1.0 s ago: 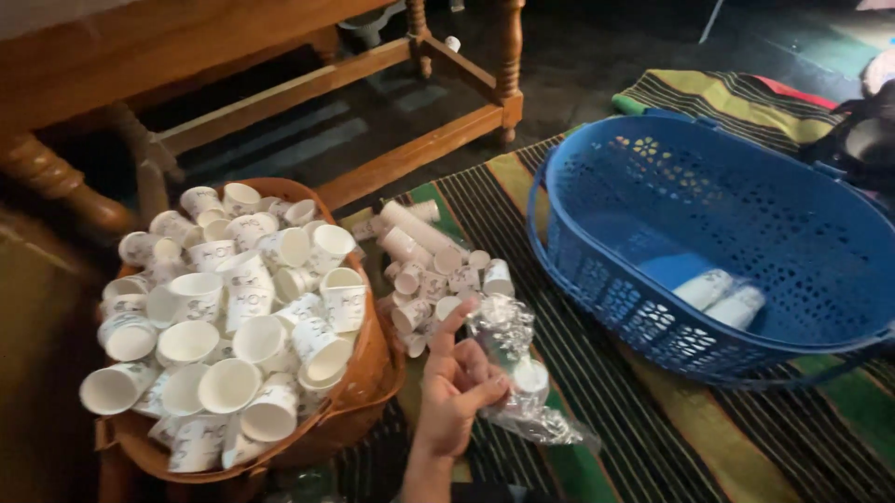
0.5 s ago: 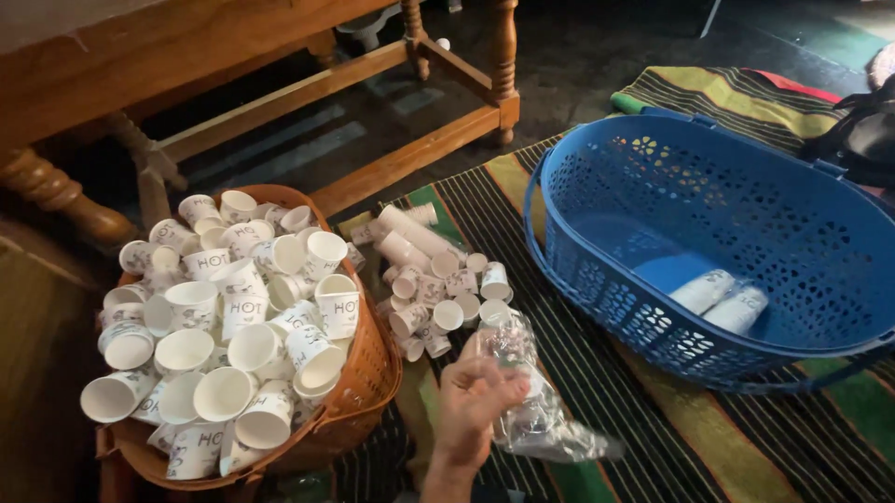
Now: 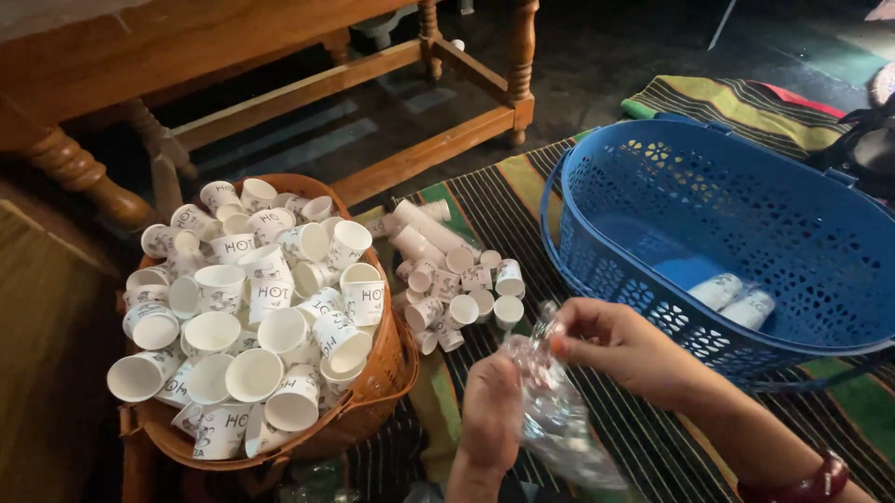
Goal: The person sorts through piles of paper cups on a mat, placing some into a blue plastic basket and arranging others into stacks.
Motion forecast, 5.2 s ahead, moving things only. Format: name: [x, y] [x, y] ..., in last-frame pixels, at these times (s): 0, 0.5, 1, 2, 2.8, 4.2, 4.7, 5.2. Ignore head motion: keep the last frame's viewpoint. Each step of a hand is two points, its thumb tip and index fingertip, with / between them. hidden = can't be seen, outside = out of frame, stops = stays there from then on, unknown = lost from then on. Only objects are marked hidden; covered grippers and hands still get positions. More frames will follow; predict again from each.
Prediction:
clear plastic sleeve: [555, 405] [531, 399] [550, 394] [538, 384] [547, 368] [530, 378] [495, 361] [548, 351]
stack of white paper cups: [543, 379] [543, 379] [543, 379] [540, 385] [542, 373] [530, 373] [491, 359] [535, 349]
left hand: [498, 361]/[535, 367] [529, 368]/[530, 358] [517, 366]/[519, 364] [516, 383]/[512, 379] [556, 396]/[535, 368] [552, 400]/[527, 358] [521, 362]/[498, 352] [522, 334]/[541, 333]
right hand: [557, 347]/[552, 346] [582, 352]/[574, 362] [561, 371]/[546, 367] [555, 390]/[554, 394] [559, 407]/[552, 334] unknown

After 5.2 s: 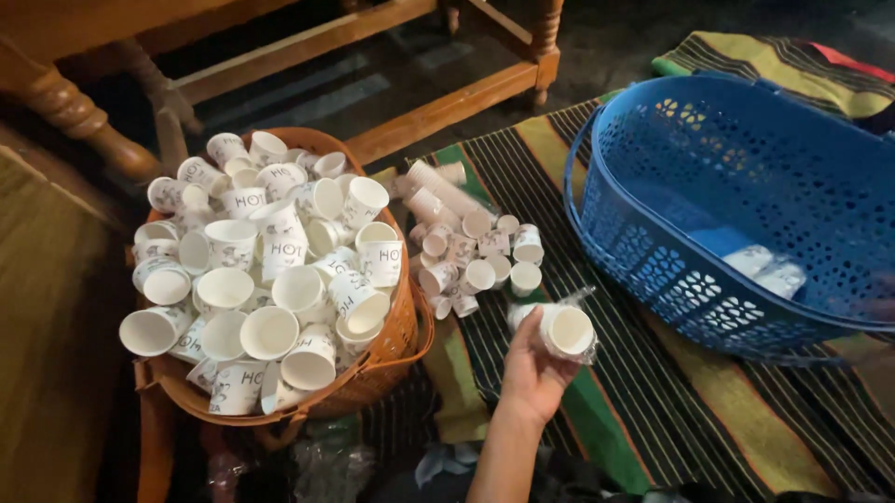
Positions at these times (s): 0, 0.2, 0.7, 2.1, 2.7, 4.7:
clear plastic sleeve: [559, 331] [554, 330] [543, 324] [543, 308] [533, 317] [549, 315]
stack of white paper cups: [557, 328] [553, 327] [542, 321] [539, 319] [532, 320] [544, 316]
left hand: [534, 313]/[553, 312] [523, 304]/[546, 302] [511, 301]/[533, 322] [541, 315]/[513, 290] [518, 308]/[518, 294] [522, 315]/[538, 293]

